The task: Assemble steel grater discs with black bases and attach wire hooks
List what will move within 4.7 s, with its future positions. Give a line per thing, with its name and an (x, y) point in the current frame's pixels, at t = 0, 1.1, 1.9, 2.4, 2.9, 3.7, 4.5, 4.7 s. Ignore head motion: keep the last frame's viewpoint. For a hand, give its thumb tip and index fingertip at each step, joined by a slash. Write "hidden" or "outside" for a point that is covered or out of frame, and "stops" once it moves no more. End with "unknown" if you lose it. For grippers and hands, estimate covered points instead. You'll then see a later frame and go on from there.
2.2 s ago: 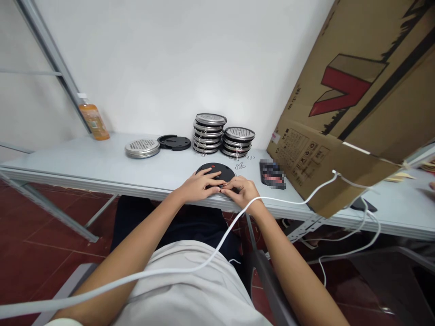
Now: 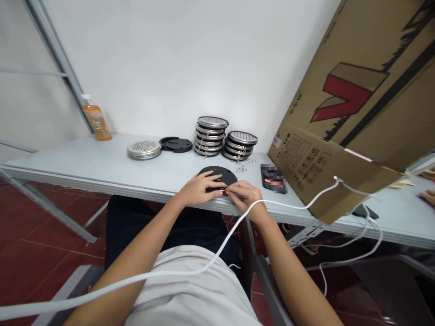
right hand: (229, 191)/(224, 192) (226, 190)/(221, 191) (227, 191)/(221, 192) (225, 193)/(225, 196) (226, 192)/(227, 196) (228, 193)/(230, 196) stops

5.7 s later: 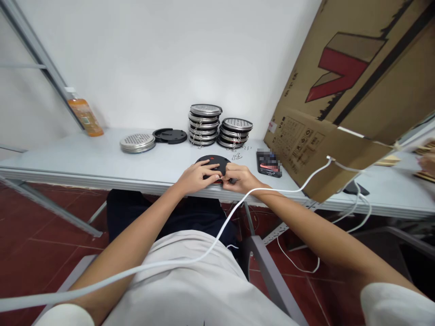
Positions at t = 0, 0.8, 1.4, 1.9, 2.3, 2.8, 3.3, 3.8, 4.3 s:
small metal wire hook: (222, 177) (228, 172) (227, 170) (222, 177) stops
left hand: (218, 177)/(223, 175) (212, 175)/(223, 173) (215, 177)/(219, 168) (217, 176)/(218, 167) (212, 175)/(220, 171) stops
right hand: (223, 181)/(227, 185) (232, 176)/(232, 176) (231, 172)/(230, 171) (225, 178)/(224, 179) (224, 180)/(225, 180) (220, 178)/(219, 180) stops

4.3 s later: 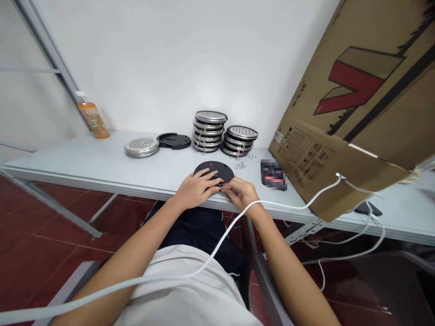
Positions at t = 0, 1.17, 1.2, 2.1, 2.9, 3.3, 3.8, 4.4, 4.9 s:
right hand: (224, 188)/(223, 192) (225, 187)/(225, 193) (225, 187)/(225, 193) (224, 187)/(227, 193) (226, 186)/(226, 191) (231, 185)/(231, 183) (227, 185)/(226, 181) stops

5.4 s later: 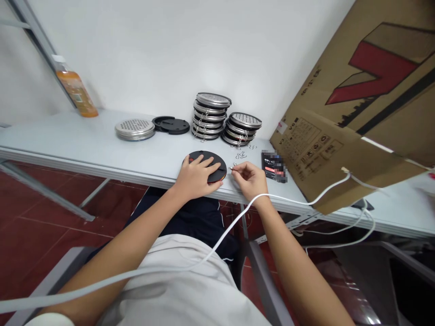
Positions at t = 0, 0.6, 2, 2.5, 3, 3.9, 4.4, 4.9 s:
small metal wire hook: (230, 169) (218, 173) (216, 175) (218, 175) stops
left hand: (221, 182)/(221, 164) (204, 179)/(220, 166) (212, 167)/(218, 168) (211, 167)/(217, 166) (212, 167)/(219, 164) (215, 182)/(223, 170) stops
right hand: (231, 171)/(232, 171) (223, 174)/(218, 173) (221, 179)/(219, 182) (222, 178)/(223, 180) (221, 180)/(219, 182) (220, 179)/(217, 180) stops

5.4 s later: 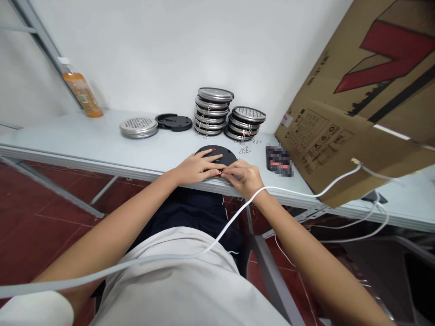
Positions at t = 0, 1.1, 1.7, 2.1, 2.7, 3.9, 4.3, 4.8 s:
right hand: (223, 173)/(220, 176) (223, 175)/(224, 177) (225, 174)/(221, 175) (224, 173)/(221, 175) (225, 174)/(221, 176) (236, 174)/(227, 167) stops

